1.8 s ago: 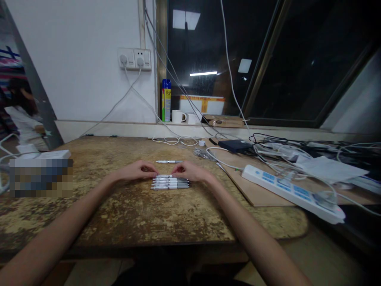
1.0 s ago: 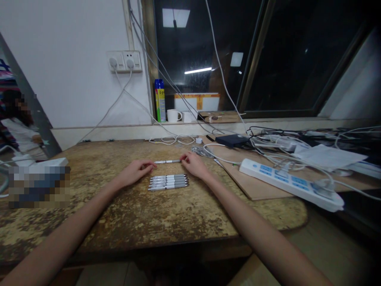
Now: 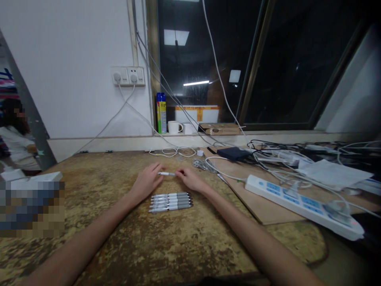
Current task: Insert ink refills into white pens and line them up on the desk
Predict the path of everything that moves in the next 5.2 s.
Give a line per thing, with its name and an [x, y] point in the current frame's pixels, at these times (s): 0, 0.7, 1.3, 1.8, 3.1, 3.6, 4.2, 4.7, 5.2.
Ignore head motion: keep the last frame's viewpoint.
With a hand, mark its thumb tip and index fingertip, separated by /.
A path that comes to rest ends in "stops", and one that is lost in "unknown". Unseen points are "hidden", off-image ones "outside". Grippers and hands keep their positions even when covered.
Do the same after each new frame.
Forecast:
left hand: [164, 176]/[167, 172] [166, 179]/[167, 177] [166, 183]/[164, 185] [164, 180]/[164, 182] [167, 181]/[167, 182] [166, 181]/[165, 183] stops
right hand: [176, 172]/[175, 177] [175, 180]/[174, 181] [182, 184]/[176, 185] [172, 180]/[174, 182] [172, 179]/[172, 178] [173, 177]/[172, 182] [173, 180]/[171, 180] [172, 182]/[172, 178] [173, 179]/[172, 177]

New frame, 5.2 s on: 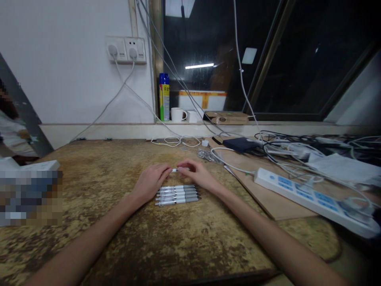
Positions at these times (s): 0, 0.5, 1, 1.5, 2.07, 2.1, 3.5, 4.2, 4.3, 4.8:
white retractable pen: [174, 170] [170, 170] [162, 167] [162, 170] [163, 170] [163, 170] [161, 169] stops
thin ink refill: hidden [176, 169] [172, 166] [172, 169] [175, 168] [175, 167] [181, 162] stops
grey pen grip section: [181, 169] [185, 167] [193, 159] [182, 173] [183, 170] [183, 170] [194, 166] stops
left hand: [171, 171]/[170, 177] [170, 173]/[177, 169] [163, 169]/[169, 167] [163, 172]/[170, 170] [165, 173]/[169, 167] [164, 173]/[168, 166] [161, 172]/[164, 167] stops
right hand: [179, 171]/[177, 168] [181, 171]/[180, 168] [192, 161]/[190, 159] [180, 168]/[180, 175] [186, 163]/[185, 171] [186, 163]/[186, 170] [192, 163]/[192, 164] [196, 158]/[193, 164] stops

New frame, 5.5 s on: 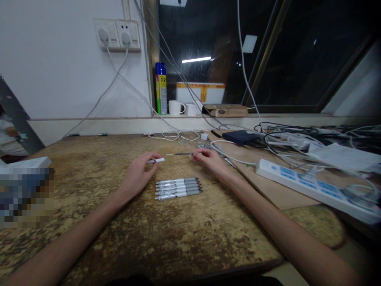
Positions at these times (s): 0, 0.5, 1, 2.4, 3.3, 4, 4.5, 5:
white retractable pen: [158, 160] [158, 160] [161, 161] [161, 161] [163, 162] [169, 166] stops
grey pen grip section: [193, 157] [193, 157] [193, 158] [189, 157] [189, 156] [182, 165] stops
left hand: [158, 164]/[163, 160] [158, 164]/[162, 160] [160, 165]/[165, 161] [162, 164]/[166, 159] [163, 166]/[168, 161] [170, 170]/[175, 165] stops
right hand: [193, 154]/[192, 156] [194, 152]/[192, 157] [194, 150]/[194, 158] [191, 156]/[187, 155] [187, 158]/[186, 155] [182, 160]/[181, 162] [182, 161]/[177, 162] [181, 163]/[176, 164]

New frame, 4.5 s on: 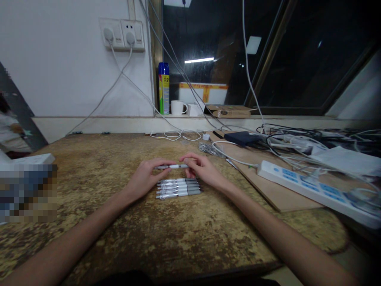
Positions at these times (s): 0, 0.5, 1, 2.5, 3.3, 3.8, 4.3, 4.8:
white retractable pen: [172, 167] [172, 166] [173, 166] [173, 166] [167, 161] [176, 163] [199, 155] [201, 155]
grey pen grip section: [183, 166] [182, 165] [182, 165] [184, 164] [174, 174] [167, 178] [192, 168] [192, 167]
left hand: [171, 169]/[177, 165] [171, 169]/[178, 165] [172, 169]/[179, 165] [173, 170]/[179, 165] [170, 160]/[171, 157] [177, 166]/[181, 164] [166, 159]/[172, 162] [166, 160]/[172, 163]
right hand: [183, 160]/[179, 162] [183, 163]/[178, 163] [182, 163]/[177, 163] [182, 164]/[177, 161] [178, 170]/[171, 164] [182, 157]/[180, 158] [209, 138]/[207, 147] [217, 134]/[213, 149]

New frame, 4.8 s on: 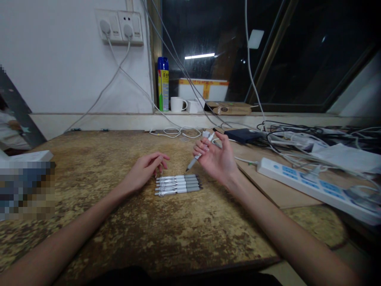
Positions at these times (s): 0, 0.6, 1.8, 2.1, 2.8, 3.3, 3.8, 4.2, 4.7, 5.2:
right hand: [216, 131]/[212, 146] [217, 131]/[215, 146] [216, 134]/[215, 139] [218, 132]/[215, 137] [220, 131]/[216, 136] [221, 130]/[216, 134] stops

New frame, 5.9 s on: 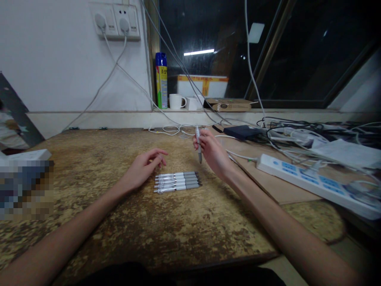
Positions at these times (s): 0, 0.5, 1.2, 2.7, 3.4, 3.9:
white retractable pen: [199, 144] [173, 159] [172, 169] [174, 172] [173, 166] [171, 153]
grey pen grip section: [200, 157] [183, 160] [185, 168] [186, 171] [183, 165] [179, 152]
bunch of white pens with grey grips: [177, 182] [177, 182] [177, 182] [177, 182] [173, 175] [171, 159]
left hand: [164, 157]/[169, 155] [171, 160]/[170, 158] [160, 171]/[160, 171] [161, 162]/[156, 154] [156, 155]/[157, 150] [155, 144]/[159, 141]
right hand: [199, 137]/[198, 137] [178, 159]/[174, 160] [189, 167]/[188, 169] [187, 165]/[185, 160] [187, 157]/[183, 152] [183, 146]/[179, 143]

